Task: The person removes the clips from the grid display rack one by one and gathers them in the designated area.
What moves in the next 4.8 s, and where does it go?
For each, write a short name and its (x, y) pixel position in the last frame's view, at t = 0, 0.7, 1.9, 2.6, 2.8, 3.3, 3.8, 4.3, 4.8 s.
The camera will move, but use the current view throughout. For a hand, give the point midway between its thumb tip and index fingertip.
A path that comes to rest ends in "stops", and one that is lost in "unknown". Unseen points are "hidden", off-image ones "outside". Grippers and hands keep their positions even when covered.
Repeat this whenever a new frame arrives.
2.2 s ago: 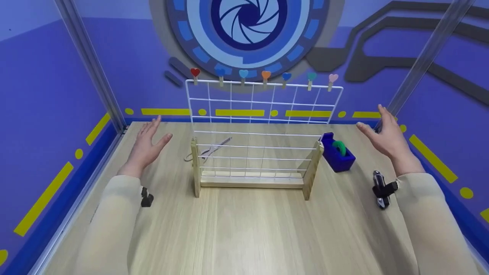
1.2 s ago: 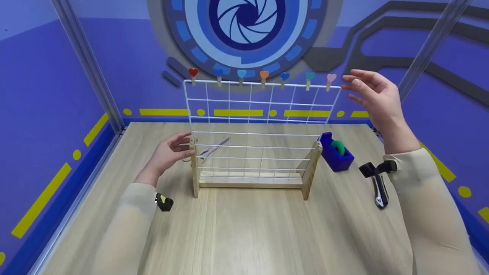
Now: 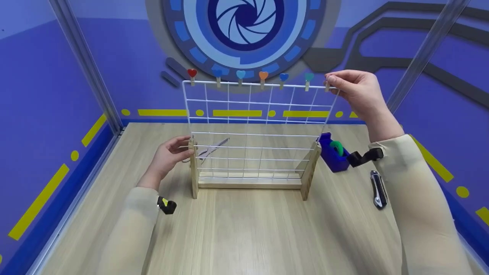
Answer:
pink heart clip: (329, 82) (328, 82) (336, 85) (313, 122) (304, 137) (285, 167) (269, 196) (263, 210) (262, 212)
right hand: (329, 81) (329, 80) (338, 83) (316, 122) (307, 137) (286, 167) (270, 195) (265, 209) (264, 212)

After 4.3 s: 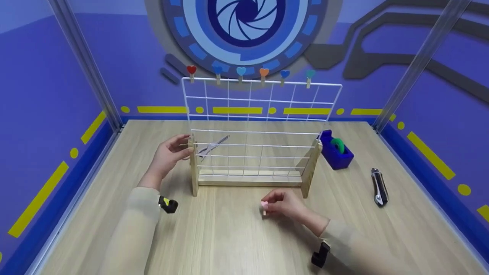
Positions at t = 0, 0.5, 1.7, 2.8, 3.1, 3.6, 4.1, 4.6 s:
right hand: (265, 207) (265, 210) (271, 201) (299, 137) (312, 108) (327, 62) (316, 68) (309, 79)

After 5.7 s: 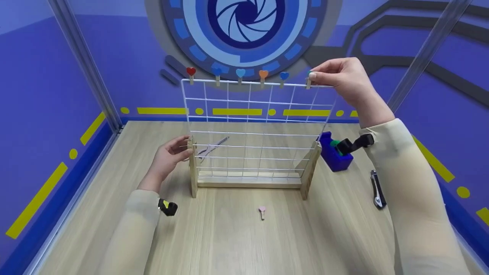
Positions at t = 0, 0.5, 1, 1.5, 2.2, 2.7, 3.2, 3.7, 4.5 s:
teal heart clip: (309, 79) (314, 75) (311, 96) (300, 126) (286, 160) (278, 185) (273, 204) (270, 212) (270, 212)
right hand: (311, 79) (316, 75) (312, 93) (301, 125) (286, 161) (278, 184) (274, 204) (271, 212) (271, 211)

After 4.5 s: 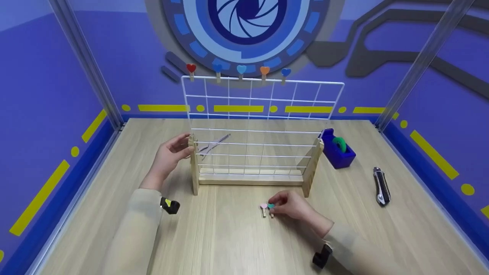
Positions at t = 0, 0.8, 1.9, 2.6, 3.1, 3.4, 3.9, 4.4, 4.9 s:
right hand: (272, 209) (283, 189) (301, 129) (306, 74) (291, 65) (287, 71) (285, 77) (286, 76) (290, 71)

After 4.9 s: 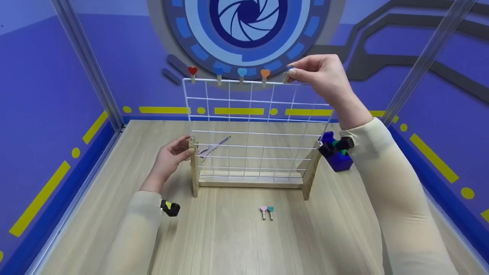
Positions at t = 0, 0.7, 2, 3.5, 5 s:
blue heart clip: (288, 75) (283, 101) (278, 173) (279, 211) (278, 212)
right hand: (290, 74) (282, 98) (278, 172) (280, 212) (281, 210)

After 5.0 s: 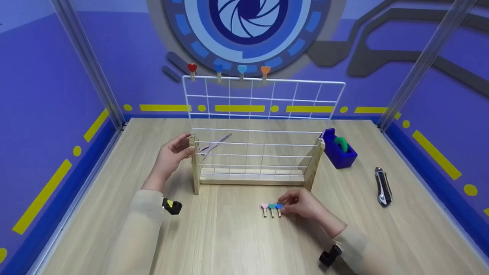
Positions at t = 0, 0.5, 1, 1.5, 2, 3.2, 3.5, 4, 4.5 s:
right hand: (282, 208) (286, 200) (285, 184) (285, 161) (286, 128) (268, 68) (266, 75) stops

